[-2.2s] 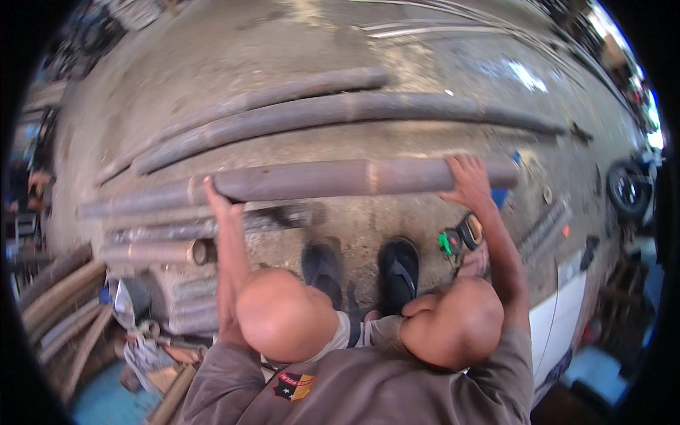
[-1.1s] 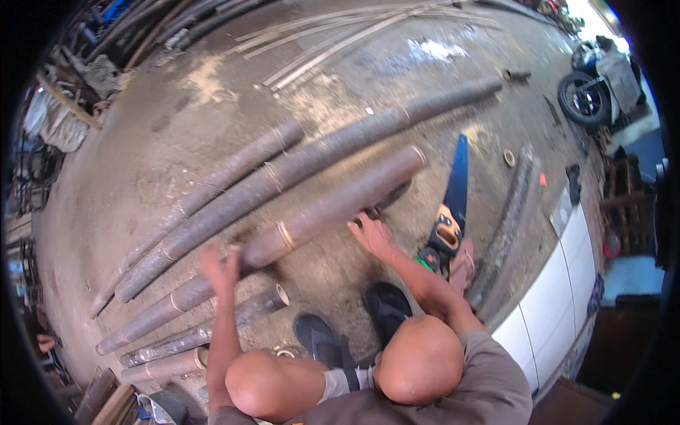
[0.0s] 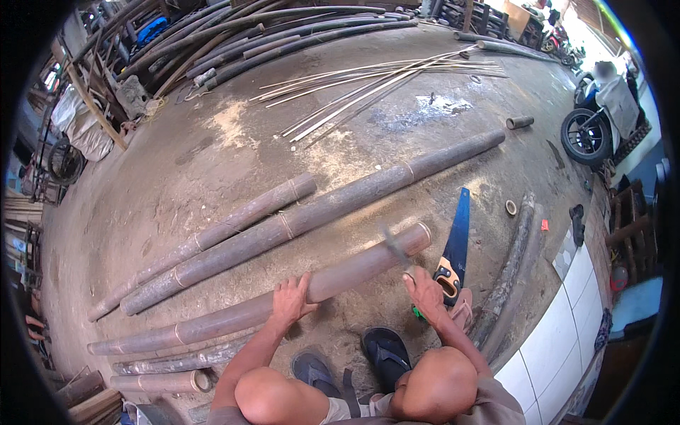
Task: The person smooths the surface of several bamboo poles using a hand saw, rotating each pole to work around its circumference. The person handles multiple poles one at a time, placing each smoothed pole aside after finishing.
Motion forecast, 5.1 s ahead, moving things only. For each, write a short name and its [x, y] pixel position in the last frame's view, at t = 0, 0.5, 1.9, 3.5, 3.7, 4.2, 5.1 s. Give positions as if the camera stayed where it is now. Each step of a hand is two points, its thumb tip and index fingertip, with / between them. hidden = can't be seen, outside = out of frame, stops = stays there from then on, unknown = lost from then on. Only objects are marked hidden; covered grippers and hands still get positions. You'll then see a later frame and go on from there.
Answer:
brown bamboo pole: [266, 306] [286, 302] [280, 284] [279, 284] [279, 280] [286, 279] [286, 282]
long-bladed knife: [399, 256] [453, 234] [403, 241] [396, 243] [423, 238] [454, 226] [443, 233]
left hand: [316, 307]/[307, 274] [322, 308]/[315, 274] [303, 295]/[304, 259] [301, 295]/[301, 259] [303, 291]/[303, 255] [308, 293]/[307, 258] [309, 292]/[305, 257]
right hand: [408, 279]/[416, 274] [444, 268]/[449, 255] [419, 261]/[432, 265] [419, 259]/[430, 260] [430, 248]/[438, 255] [436, 248]/[444, 251] [435, 254]/[443, 250]

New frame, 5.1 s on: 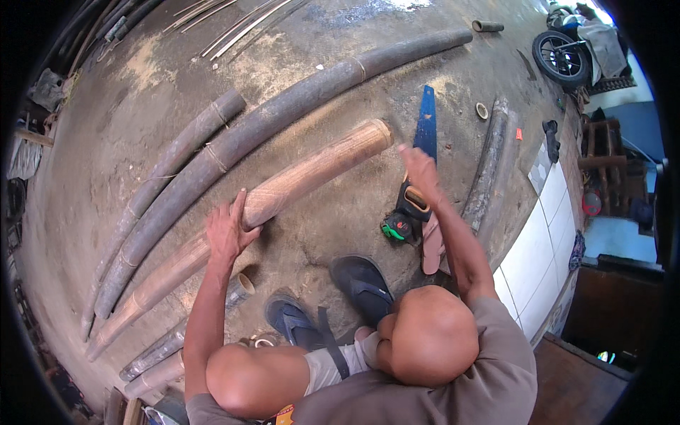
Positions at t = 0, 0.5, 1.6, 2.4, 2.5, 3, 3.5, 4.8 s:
long-bladed knife: [399, 136] [379, 133] [386, 132] [372, 152] [416, 128] [361, 157] [376, 149] [396, 143]
left hand: [257, 229]/[242, 190] [254, 233]/[241, 194] [256, 234]/[240, 193] [257, 237]/[241, 197] [260, 236]/[242, 197] [260, 242]/[240, 203] [249, 243]/[233, 205] [249, 246]/[235, 205]
right hand: [392, 160]/[402, 154] [383, 165]/[395, 165] [381, 165]/[396, 168] [389, 171]/[389, 161] [407, 163]/[404, 153] [389, 171]/[399, 171] [391, 166]/[404, 171] [396, 166]/[405, 167]

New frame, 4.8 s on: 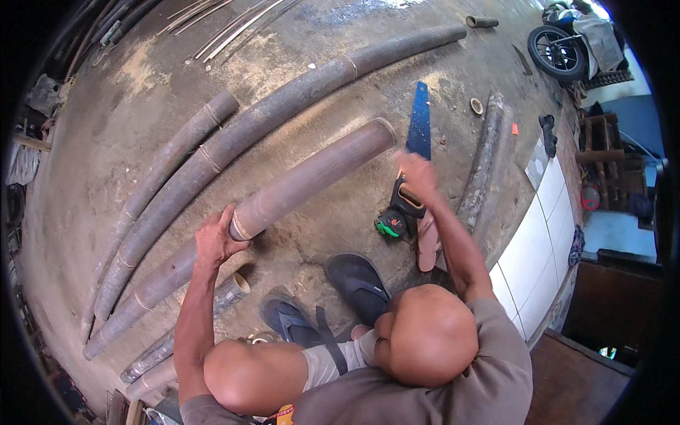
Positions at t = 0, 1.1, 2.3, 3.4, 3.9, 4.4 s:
brown bamboo pole: [223, 235] [220, 236] [215, 238] [287, 218] [281, 215] [282, 214]
long-bladed knife: [393, 141] [375, 145] [413, 133] [347, 171] [366, 152] [372, 151]
left hand: [247, 246]/[233, 205] [239, 246]/[226, 208] [208, 271]/[192, 236] [266, 258]/[251, 218] stops
right hand: [393, 164]/[403, 165] [386, 160]/[397, 166] [407, 160]/[411, 162] [363, 199]/[377, 195] [367, 190]/[386, 187] [370, 188]/[390, 187]

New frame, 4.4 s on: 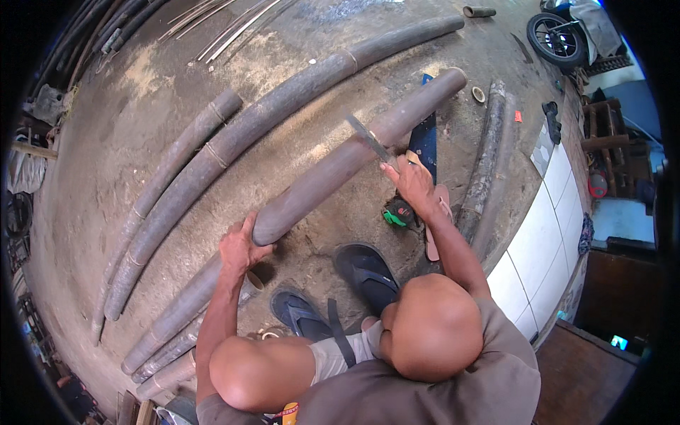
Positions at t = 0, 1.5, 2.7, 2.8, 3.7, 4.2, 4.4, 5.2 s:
brown bamboo pole: [287, 208] [287, 200] [273, 202] stops
long-bladed knife: [373, 142] [354, 144] [332, 155] [371, 125] [365, 125] [369, 117] [394, 116] [356, 145]
left hand: [270, 251]/[253, 211] [269, 243]/[251, 210] [263, 243]/[242, 208] [266, 243]/[245, 208] [261, 243]/[239, 208] [265, 244]/[245, 206] [265, 242]/[243, 204] [256, 249]/[238, 210]
right hand: [373, 178]/[392, 177] [365, 172]/[379, 170] [369, 162]/[386, 160] [373, 158]/[390, 159] [372, 154]/[387, 154] [375, 156]/[392, 157] [383, 151]/[397, 149] [370, 160]/[386, 161]

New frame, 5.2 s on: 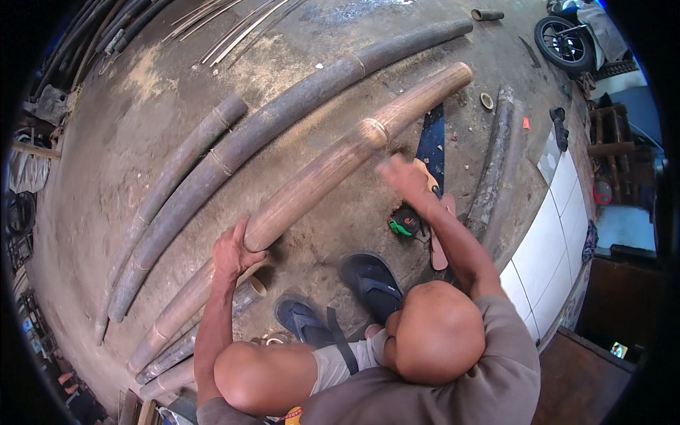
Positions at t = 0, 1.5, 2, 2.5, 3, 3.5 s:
long-bladed knife: [367, 152] [405, 114] [381, 125] [368, 147] [342, 160] [364, 114]
left hand: [263, 255]/[245, 216] [259, 260]/[236, 226] [252, 258]/[229, 225] [253, 258]/[232, 225] [245, 259]/[222, 224] [245, 255]/[223, 220]
right hand: [380, 169]/[396, 169] [395, 156]/[400, 150] [379, 161]/[397, 162] [389, 149]/[401, 150] [369, 164]/[384, 160] [385, 154]/[385, 145]

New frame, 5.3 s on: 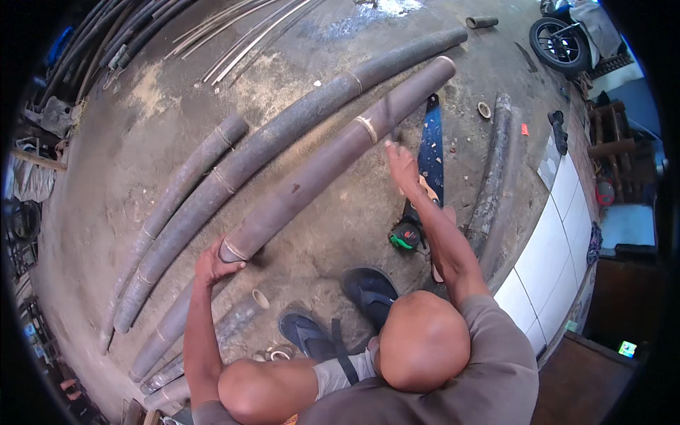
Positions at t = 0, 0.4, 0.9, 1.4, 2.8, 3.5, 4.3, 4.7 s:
brown bamboo pole: [276, 210] [264, 208] [270, 203] [294, 202] [304, 203] [299, 203] [304, 200] [294, 204]
long-bladed knife: [389, 122] [326, 153] [338, 145] [399, 137] [360, 165] [340, 173] [376, 142] [312, 192]
left hand: [242, 270]/[225, 238] [233, 268]/[218, 245] [237, 263]/[221, 238] [253, 269]/[234, 235] [268, 268]/[246, 236] [264, 270]/[245, 236] [263, 272]/[241, 239] [260, 273]/[239, 240]
right hand: [367, 162]/[379, 163] [351, 166]/[365, 164] [371, 155]/[381, 153] [396, 168]/[403, 171] [364, 187]/[382, 182] [360, 182]/[373, 178] [373, 173]/[384, 166] [344, 202]/[356, 196]

